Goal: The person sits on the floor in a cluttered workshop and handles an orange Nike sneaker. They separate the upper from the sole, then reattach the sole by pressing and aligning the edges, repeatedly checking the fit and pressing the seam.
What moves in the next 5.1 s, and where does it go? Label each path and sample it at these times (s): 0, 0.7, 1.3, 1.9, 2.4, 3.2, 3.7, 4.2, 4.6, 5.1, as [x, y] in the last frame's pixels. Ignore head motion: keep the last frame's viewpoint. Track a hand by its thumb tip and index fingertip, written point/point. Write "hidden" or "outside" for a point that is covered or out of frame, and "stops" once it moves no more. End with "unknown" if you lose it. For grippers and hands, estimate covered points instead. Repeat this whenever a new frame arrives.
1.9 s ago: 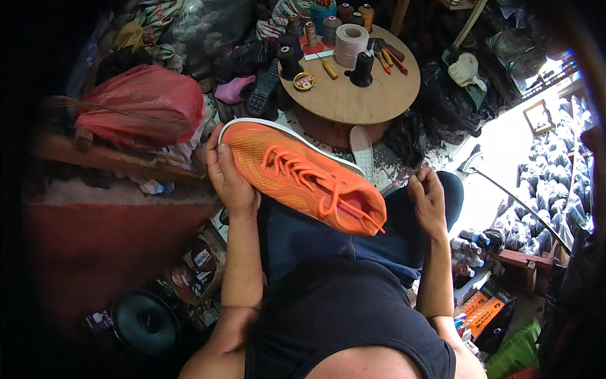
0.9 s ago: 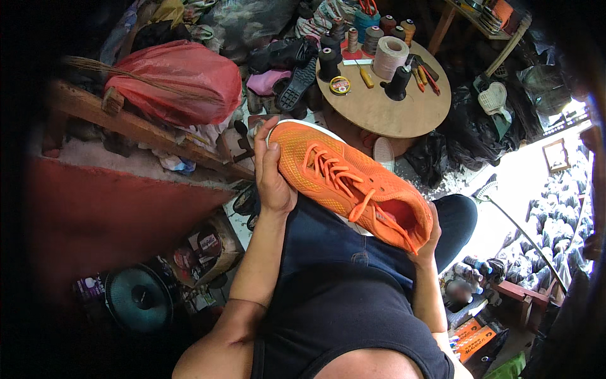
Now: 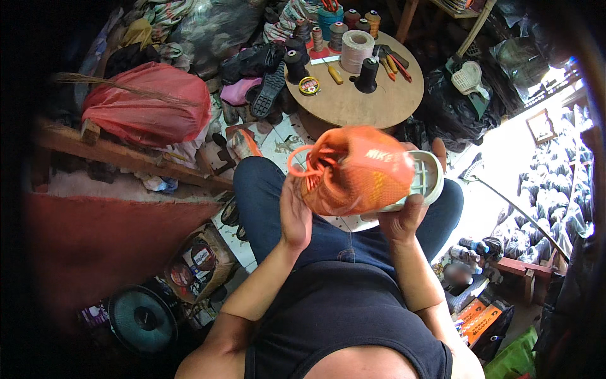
orange Nike sneaker with white sole: [358, 173] [336, 208] [338, 204] [340, 221] [338, 210] [343, 215] [345, 218] [347, 217] [350, 213] [350, 192]
left hand: [292, 186]/[299, 163] [338, 236]/[328, 188] [342, 243]/[337, 199] [337, 261]/[331, 193] [302, 237]/[289, 190] [300, 227]/[311, 188] [353, 240]/[348, 197] [345, 225]/[353, 207] [355, 220]/[360, 208] [367, 242]/[366, 214]
right hand: [413, 201]/[429, 144] [410, 260]/[421, 157] [355, 249]/[415, 155] [334, 266]/[404, 172] [344, 236]/[399, 166] [360, 280]/[410, 167] [347, 290]/[379, 171] [383, 236]/[374, 170] [386, 233]/[378, 169] [394, 231]/[382, 167]

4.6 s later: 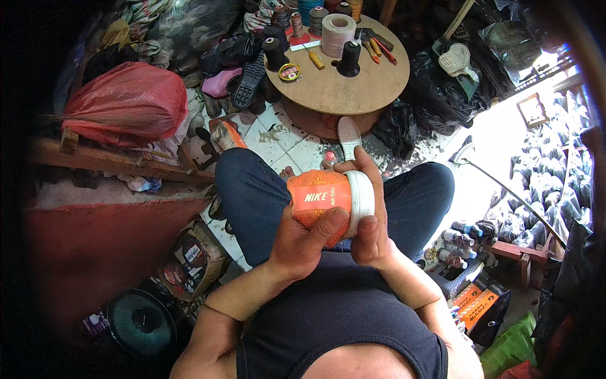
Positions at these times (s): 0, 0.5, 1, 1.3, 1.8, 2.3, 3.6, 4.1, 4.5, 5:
orange Nike sneaker with white sole: [329, 202] [328, 179] [337, 157] [331, 163] [336, 178] [341, 178] [339, 158] [334, 173] [316, 174] [309, 181]
left hand: [334, 209]/[341, 196] [349, 232]/[347, 202] [352, 243]/[356, 222] [346, 208]/[352, 185] [335, 170]/[346, 153] [339, 168]/[350, 150] [351, 193]/[349, 144] [344, 179]/[337, 134] [318, 160]/[313, 133] [295, 158]/[288, 138]
right hand: [368, 222]/[359, 153] [376, 219]/[362, 151] [387, 217]/[376, 147] [382, 184]/[363, 140] [382, 172]/[353, 141] [387, 180]/[360, 143] [389, 133]/[362, 104] [363, 141]/[349, 116] [325, 204]/[330, 148] [335, 227]/[337, 171]

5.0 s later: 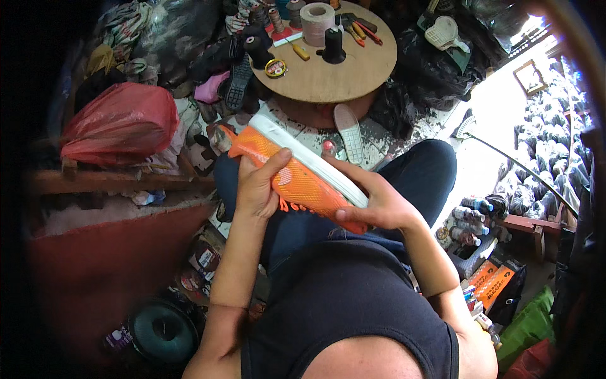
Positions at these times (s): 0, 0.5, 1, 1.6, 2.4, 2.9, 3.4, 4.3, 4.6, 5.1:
orange Nike sneaker with white sole: [301, 173] [315, 181] [318, 186] [352, 165] [355, 174] [354, 176] [353, 177] [351, 183] [351, 189] [349, 190]
left hand: [285, 151]/[277, 133] [293, 174]/[281, 151] [279, 175]/[282, 164] [285, 218]/[289, 196] [337, 144]/[338, 110] [342, 166]/[333, 119] [328, 151]/[330, 121] [341, 168]/[323, 132] [348, 181]/[336, 140] [349, 185]/[339, 143]
right hand: [332, 216]/[328, 159] [350, 195]/[351, 164] [352, 206]/[353, 158] [352, 163]/[337, 114] [361, 154]/[377, 125] [361, 145]/[377, 127] [365, 142]/[379, 125] [354, 172]/[368, 127] [353, 184]/[363, 135] [351, 180]/[359, 143]

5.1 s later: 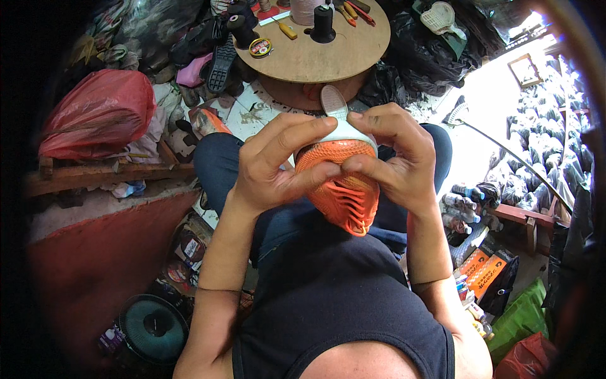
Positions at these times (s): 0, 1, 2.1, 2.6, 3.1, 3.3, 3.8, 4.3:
orange Nike sneaker with white sole: [340, 177] [327, 154] [337, 146] [332, 139] [342, 124] [346, 123] [342, 119] [341, 192]
left hand: [339, 171]/[328, 123] [307, 84]/[306, 68] [319, 182]/[313, 172] [288, 158]/[284, 157] [315, 180]/[328, 157] [327, 186]/[339, 160] [360, 153]/[354, 106] [295, 238]/[339, 120]
right hand: [341, 166]/[351, 123] [357, 136]/[319, 125] [361, 123]/[327, 120] [349, 127]/[348, 110] [346, 134]/[364, 100] [348, 139]/[366, 100] [348, 140]/[362, 96] [366, 275]/[359, 125]

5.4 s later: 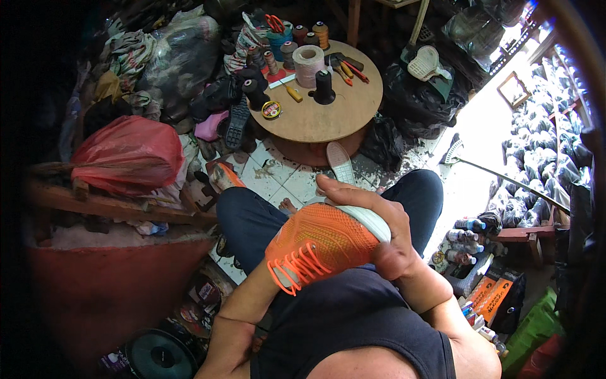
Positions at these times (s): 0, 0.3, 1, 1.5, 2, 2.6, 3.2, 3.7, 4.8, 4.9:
orange Nike sneaker with white sole: [325, 243] [322, 243] [313, 250] [297, 245] [286, 242] [279, 243] [266, 248] [262, 245] [284, 249] [285, 246]
left hand: [350, 243]/[349, 207] [335, 221]/[338, 201] [330, 244]/[342, 221] [295, 222]/[326, 219] [290, 229]/[316, 226] [273, 221]/[299, 224] [256, 210]/[290, 215] [257, 217]/[290, 220] [291, 247]/[314, 228] [290, 244]/[311, 226]
right hand: [373, 251]/[331, 189] [390, 212]/[324, 190] [374, 233]/[317, 199] [352, 231]/[318, 205] [331, 255]/[318, 213] [323, 248]/[319, 217] [316, 262]/[311, 228] [309, 266]/[301, 213] [316, 266]/[321, 213] [318, 264]/[321, 214]

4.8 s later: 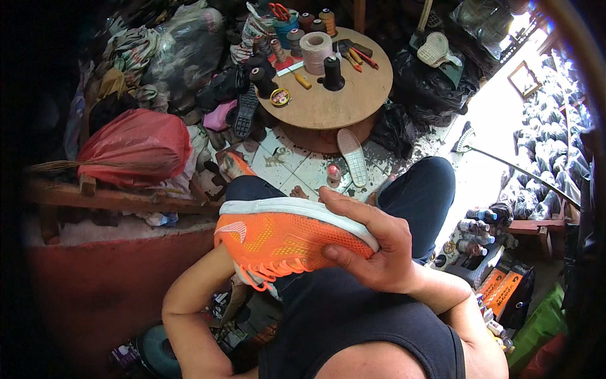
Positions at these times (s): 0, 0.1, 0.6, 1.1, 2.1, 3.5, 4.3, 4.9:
orange Nike sneaker with white sole: [294, 237] [294, 234] [298, 239] [314, 248] [335, 221] [307, 212] [305, 214] [302, 216]
left hand: [301, 235]/[325, 215] [300, 232]/[322, 213] [308, 227]/[329, 214] [310, 213]/[321, 194] [336, 190]/[358, 177] [321, 205]/[326, 183] [315, 205]/[318, 189] [315, 223]/[320, 201]
right hand: [326, 254]/[331, 199] [328, 252]/[331, 200] [336, 282]/[320, 209] [371, 210]/[316, 215] [416, 177]/[352, 131] [322, 211]/[329, 185] [320, 211]/[326, 177] [324, 241]/[322, 195]

